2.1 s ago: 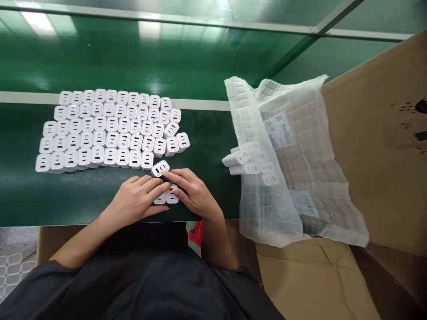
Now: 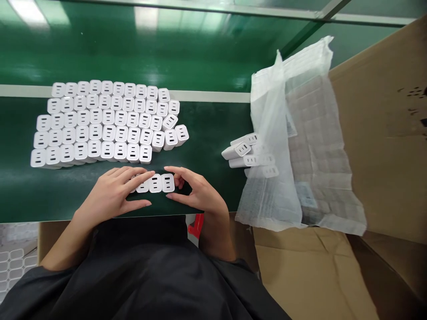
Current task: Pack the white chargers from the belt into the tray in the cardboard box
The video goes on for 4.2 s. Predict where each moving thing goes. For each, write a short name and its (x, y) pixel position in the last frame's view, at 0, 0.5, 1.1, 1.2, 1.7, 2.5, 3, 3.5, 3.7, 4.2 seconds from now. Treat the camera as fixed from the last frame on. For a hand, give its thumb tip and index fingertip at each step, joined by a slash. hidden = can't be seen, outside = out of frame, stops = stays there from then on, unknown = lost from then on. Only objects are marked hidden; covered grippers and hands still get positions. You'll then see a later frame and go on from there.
row of four white chargers: (139, 184) (138, 183) (113, 189) (108, 194) (56, 236) (14, 251) (18, 251) (16, 249) (12, 250) (10, 250)
left hand: (149, 200)/(152, 174) (155, 194)/(153, 170) (83, 165)/(124, 173) (80, 167)/(119, 180) (38, 220)/(65, 208) (65, 257)/(60, 240) stops
right hand: (168, 194)/(164, 169) (167, 192)/(162, 173) (171, 181)/(172, 161) (147, 199)/(141, 175) (59, 241)/(24, 235) (26, 240)/(30, 240) (26, 240)/(35, 241) (1, 238)/(9, 246) outside/(3, 247) outside

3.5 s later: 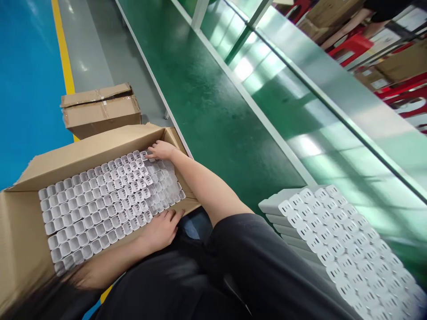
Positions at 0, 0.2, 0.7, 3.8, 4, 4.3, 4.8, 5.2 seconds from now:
right hand: (156, 154)/(146, 158) (155, 151)/(145, 155) (157, 152)/(148, 150) outside outside outside outside outside

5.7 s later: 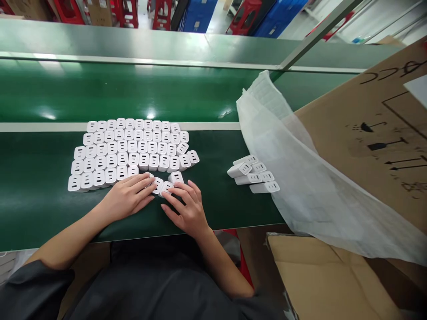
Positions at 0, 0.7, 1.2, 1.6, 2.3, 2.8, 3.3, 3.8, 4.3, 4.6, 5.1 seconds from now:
white charger: (176, 179) (180, 181) (180, 181) (180, 181) (180, 181) (180, 181) (180, 181) (180, 181) (180, 181) (183, 181) (182, 188)
white charger: (157, 186) (157, 194) (162, 197) (165, 196) (166, 193) (165, 193) (165, 192) (162, 192) stops
white charger: (149, 188) (156, 208) (158, 209) (159, 207) (156, 199) (155, 198) (155, 196) (152, 193) stops
white charger: (133, 172) (133, 172) (133, 172) (133, 172) (135, 175) (139, 182) (141, 200) (142, 197) hidden hidden hidden
left hand: (151, 196)/(158, 186) (161, 220)/(161, 199) (161, 216)/(161, 198) (157, 210)/(162, 201) (137, 181)/(137, 171) (141, 189)/(146, 181) (141, 206)/(144, 197) (157, 207)/(156, 184) (160, 198)/(159, 179) (159, 197)/(160, 179) (158, 198)/(163, 181)
right hand: (165, 203)/(160, 194) (168, 195)/(157, 181) (166, 201)/(161, 190) (166, 203)/(165, 191) (162, 202)/(168, 189) (161, 202)/(168, 188) (157, 203)/(162, 187) (158, 204)/(161, 187) (184, 199)/(181, 187) (184, 189)/(182, 175) (177, 199)/(176, 181)

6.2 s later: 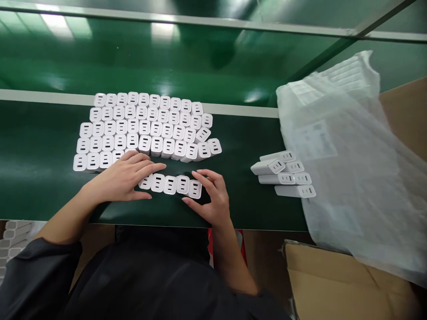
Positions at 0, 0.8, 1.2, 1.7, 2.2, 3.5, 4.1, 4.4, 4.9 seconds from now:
white charger: (195, 188) (198, 186) (240, 174) (252, 177) stops
white charger: (183, 185) (183, 183) (195, 190) stops
white charger: (170, 185) (170, 188) (180, 185) stops
white charger: (145, 181) (144, 181) (143, 179) (143, 179) (135, 167) (138, 169) (140, 161) (146, 175) (147, 181)
left hand: (152, 194)/(164, 167) (144, 190)/(156, 168) (145, 186)/(155, 166) (141, 184)/(152, 168) (133, 171)/(139, 154) (143, 180)/(139, 154) (143, 172)/(141, 150) (146, 183)/(150, 167) (144, 186)/(155, 173)
right hand: (183, 195)/(191, 173) (168, 197)/(168, 195) (239, 187)/(252, 179) (223, 182)/(227, 174) (197, 166)/(194, 156) (190, 168)/(185, 160) (191, 168)/(184, 161) (194, 168)/(188, 160) (182, 178)/(182, 166)

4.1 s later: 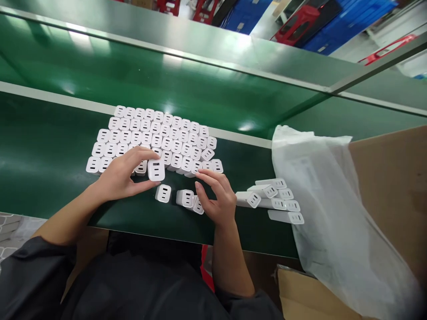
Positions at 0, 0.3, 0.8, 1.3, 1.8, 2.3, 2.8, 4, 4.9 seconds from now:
white charger: (198, 204) (198, 204) (199, 203) hidden hidden hidden (206, 204) (206, 205) (224, 181)
white charger: (185, 198) (185, 198) (186, 197) (183, 198) (185, 198) (185, 197) (188, 197) (188, 197) (208, 185)
white charger: (163, 193) (163, 193) (163, 193) (173, 192) (174, 192) (174, 192) (246, 193) (247, 217) (247, 217)
white charger: (156, 170) (158, 184) (155, 189) (159, 192) (161, 192) (161, 190) (161, 189) (170, 192) (177, 197)
left hand: (157, 180)/(160, 160) (156, 191)/(162, 177) (152, 194)/(164, 183) (158, 197)/(167, 186) (158, 195)/(168, 185) (160, 195)/(166, 183) (160, 195)/(166, 184) (171, 202)/(182, 185) (172, 201)/(183, 192)
right hand: (198, 183)/(194, 175) (201, 183)/(197, 175) (189, 191)/(190, 180) (170, 199)/(172, 184) (172, 198)/(174, 185) (172, 198)/(176, 184) (238, 207)/(260, 187) (192, 209)/(194, 194) (209, 188)/(212, 180)

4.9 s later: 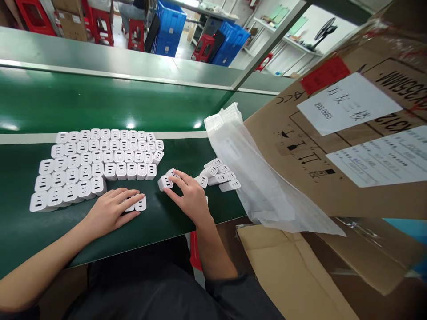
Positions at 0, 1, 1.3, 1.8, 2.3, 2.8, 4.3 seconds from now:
white charger: (171, 176) (157, 182) (157, 181) (163, 186) (148, 200) (146, 193) (147, 196)
white charger: (165, 183) (151, 195) (151, 192) (160, 196) (154, 210) (152, 208) (158, 198)
right hand: (166, 186)/(167, 178) (149, 200)/(156, 192) (148, 195)/(151, 187) (156, 201)/(163, 187) (162, 213)/(144, 192) (160, 201)/(152, 184) (153, 209)/(148, 184)

